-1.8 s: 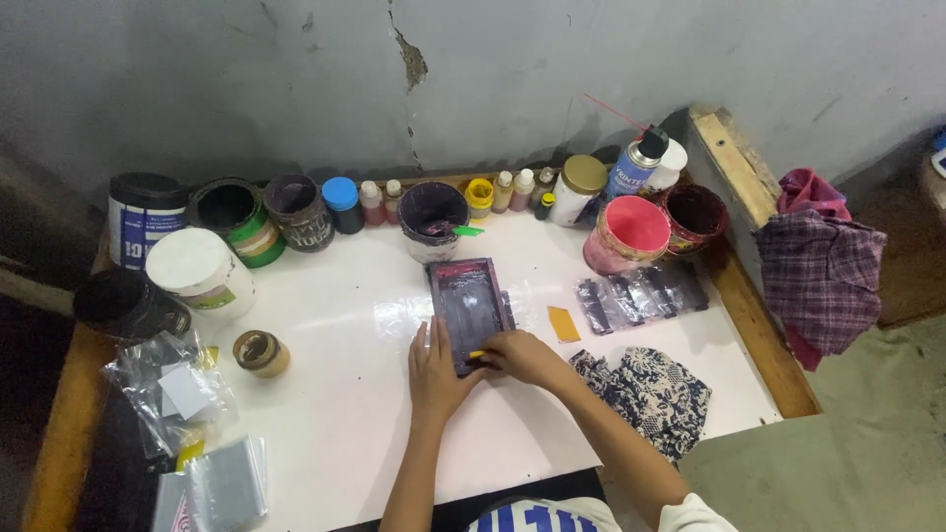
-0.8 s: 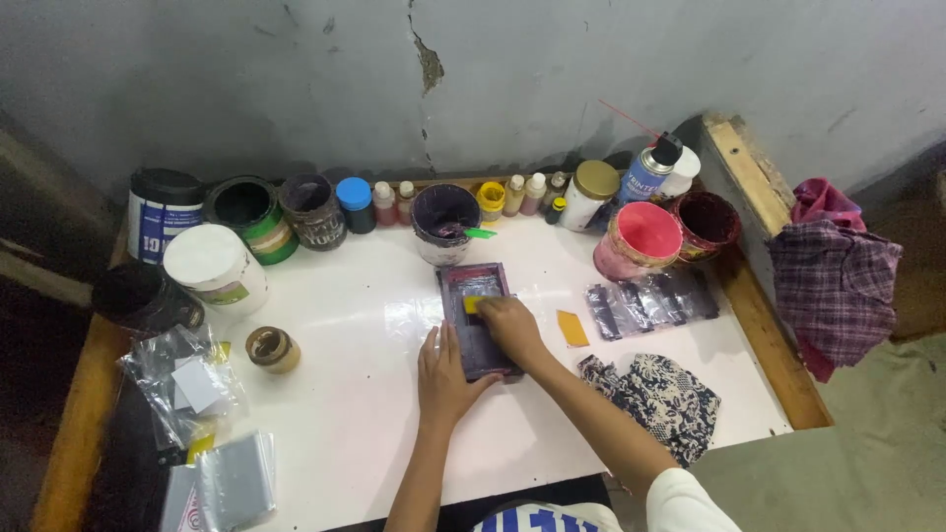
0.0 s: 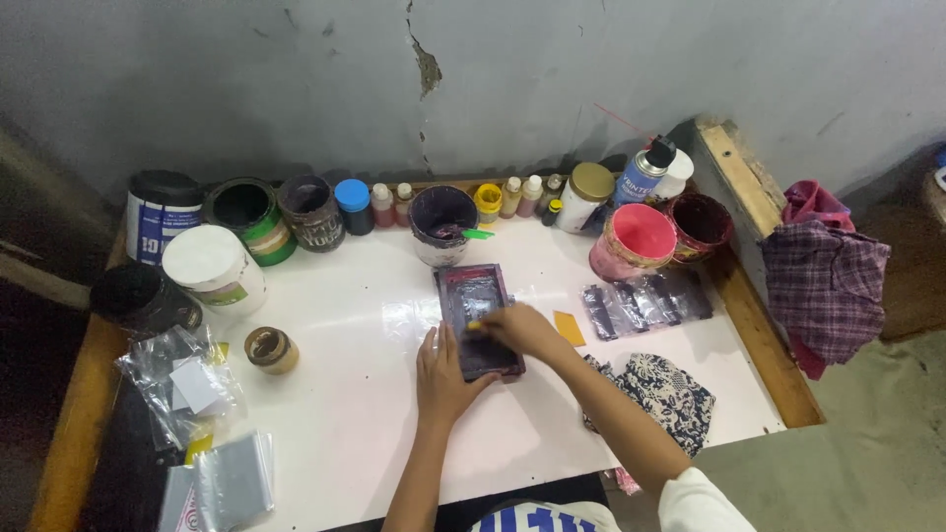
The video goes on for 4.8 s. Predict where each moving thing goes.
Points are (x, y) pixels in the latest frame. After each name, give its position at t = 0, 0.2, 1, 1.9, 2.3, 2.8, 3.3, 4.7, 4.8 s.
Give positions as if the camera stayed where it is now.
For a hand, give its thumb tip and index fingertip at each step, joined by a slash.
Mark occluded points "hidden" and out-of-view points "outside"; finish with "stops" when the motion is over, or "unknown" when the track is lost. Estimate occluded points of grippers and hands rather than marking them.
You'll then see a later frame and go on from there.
yellow squeegee: (477, 325) (472, 289) (477, 343) (471, 303) (474, 342) (475, 351) (474, 344) (477, 329) (475, 312)
left hand: (498, 376)/(449, 325) (499, 374)/(449, 324) (496, 375)/(450, 324) (499, 376)/(448, 324) (494, 377)/(451, 325) (467, 337)/(438, 307) (448, 321)/(447, 296) stops
right hand: (489, 329)/(481, 326) (480, 291)/(473, 288) (482, 357)/(478, 350) (473, 310)/(469, 312) (481, 357)/(474, 346) (486, 359)/(477, 352) (482, 347)/(473, 345) (490, 332)/(478, 330) (486, 316)/(477, 316)

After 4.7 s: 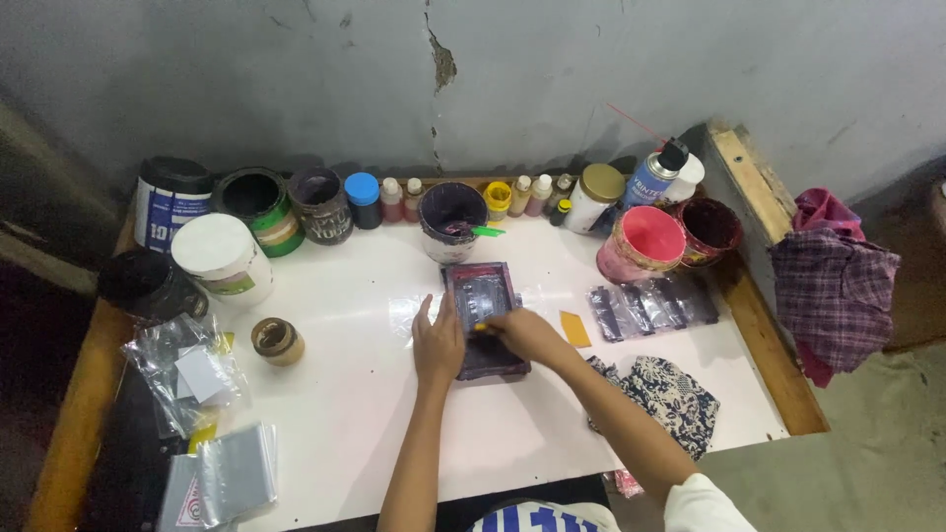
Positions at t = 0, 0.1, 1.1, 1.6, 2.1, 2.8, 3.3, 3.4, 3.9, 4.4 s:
yellow squeegee: (483, 327) (482, 310) (482, 349) (482, 284) (490, 340) (472, 292) (479, 334) (480, 341) (475, 284) (474, 310)
right hand: (496, 330)/(484, 328) (492, 314)/(484, 313) (493, 356)/(481, 353) (490, 288)/(481, 286) (499, 348)/(489, 344) (477, 295)/(469, 295) (486, 345)/(472, 341) (491, 348)/(481, 345) (481, 286)/(473, 284) (483, 316)/(468, 313)

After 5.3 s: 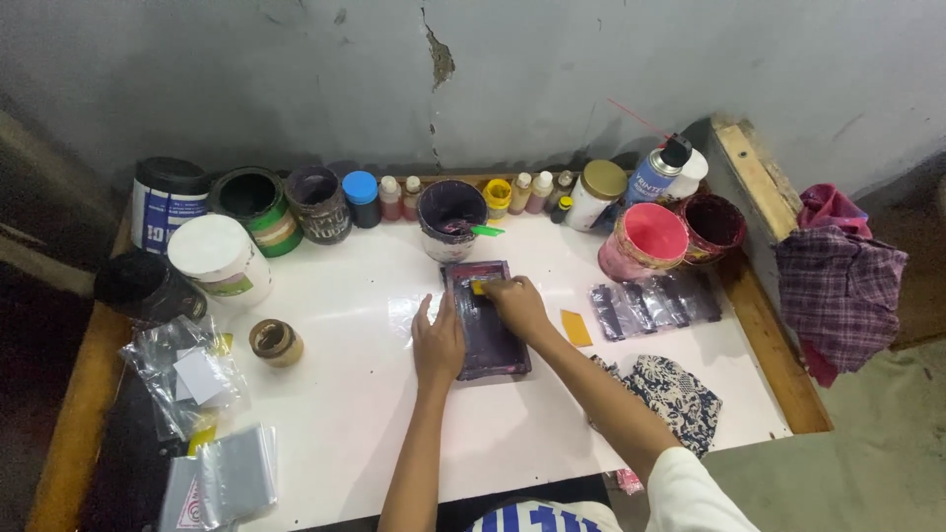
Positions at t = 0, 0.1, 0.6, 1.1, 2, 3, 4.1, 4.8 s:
small ink-stained screen printing frame: (486, 319) (485, 319) (483, 319) (484, 320) (485, 318) (486, 317) (487, 314) (463, 310)
yellow squeegee: (483, 288) (485, 293) (491, 344) (475, 288) (490, 355) (527, 380) stops
left hand: (453, 316)/(451, 292) (452, 318)/(450, 291) (453, 320)/(450, 293) (451, 320)/(451, 293) (451, 320)/(450, 293) (472, 343)/(448, 330) (461, 342)/(451, 330) (435, 345)/(427, 332)
right hand: (489, 293)/(481, 291) (490, 299)/(483, 298) (500, 355)/(493, 353) (480, 288)/(470, 288) (493, 361)/(486, 357) (544, 343)/(541, 324) stops

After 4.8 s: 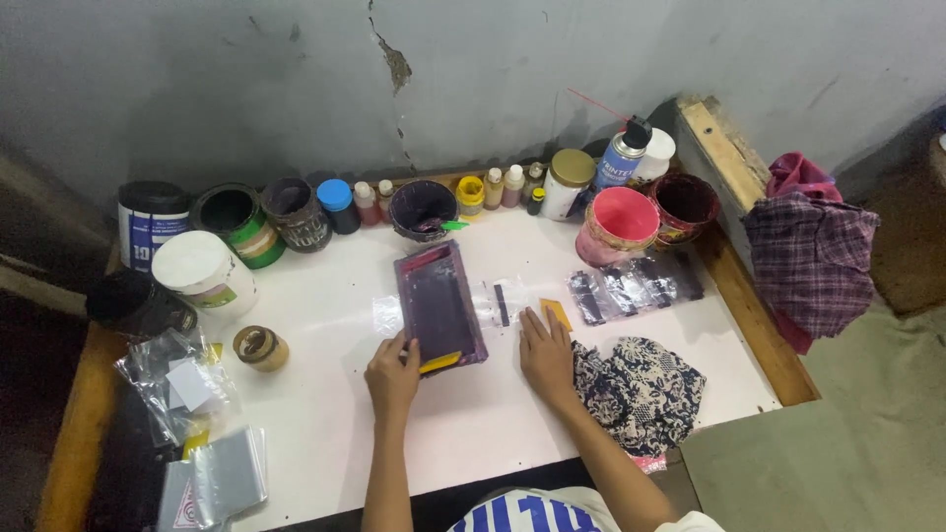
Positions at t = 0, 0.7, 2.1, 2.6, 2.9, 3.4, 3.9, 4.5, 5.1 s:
yellow squeegee: (440, 362) (440, 362) (440, 362) (413, 366) (408, 357) (406, 299) (399, 318) (396, 296) (384, 322)
left hand: (413, 343)/(406, 331) (408, 346)/(400, 336) (457, 378)/(408, 320) stops
right hand: (523, 334)/(521, 314) (533, 327)/(531, 311) (493, 343)/(490, 324) (448, 373)/(443, 364) (453, 361)/(446, 357) (445, 301)/(441, 297) (446, 328)/(440, 324) (443, 301)/(436, 294) (441, 327)/(431, 322)

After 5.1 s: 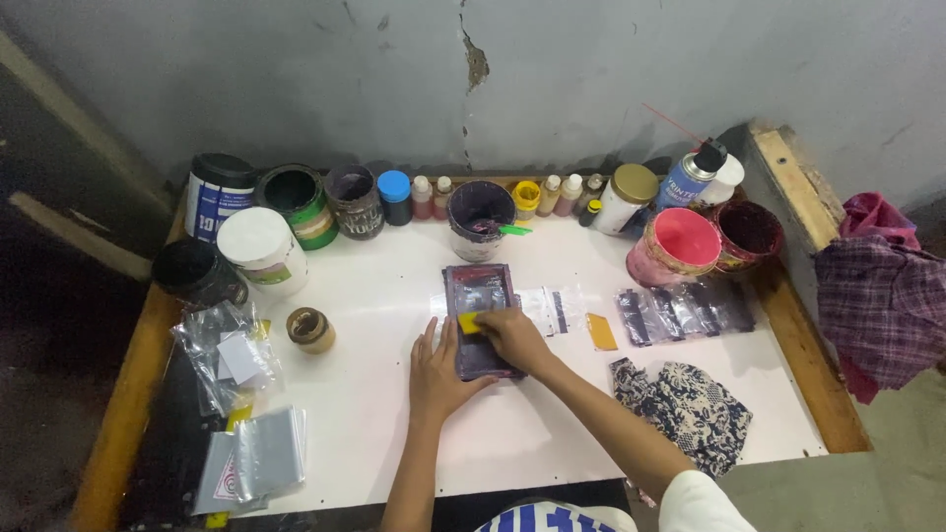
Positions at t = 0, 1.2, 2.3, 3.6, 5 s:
yellow squeegee: (471, 322) (485, 319) (482, 297) (483, 296) (484, 327)
left hand: (499, 376)/(456, 319) (500, 378)/(455, 319) (501, 378)/(455, 319) (501, 377)/(454, 318) (456, 319)/(453, 295)
right hand: (486, 328)/(476, 322) (497, 327)/(486, 324) (493, 303)/(484, 298) (493, 302)/(484, 297) (490, 329)/(488, 329)

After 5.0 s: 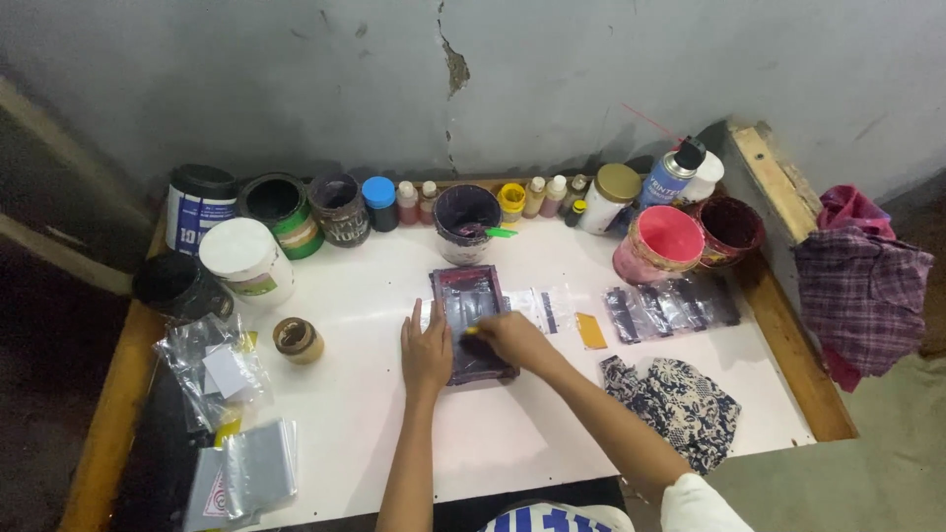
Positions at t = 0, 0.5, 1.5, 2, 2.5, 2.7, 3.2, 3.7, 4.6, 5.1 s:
yellow squeegee: (475, 331) (461, 296) (469, 288) (481, 340) (476, 318) (466, 297) (467, 329) (469, 315) (467, 340) (472, 293)
right hand: (480, 333)/(478, 333) (467, 299)/(458, 296) (476, 290)/(467, 288) (493, 347)/(482, 340) (486, 321)/(476, 320) (476, 299)/(464, 298) (480, 332)/(468, 327) (479, 317)/(472, 321) (479, 346)/(466, 340) (481, 296)/(473, 294)

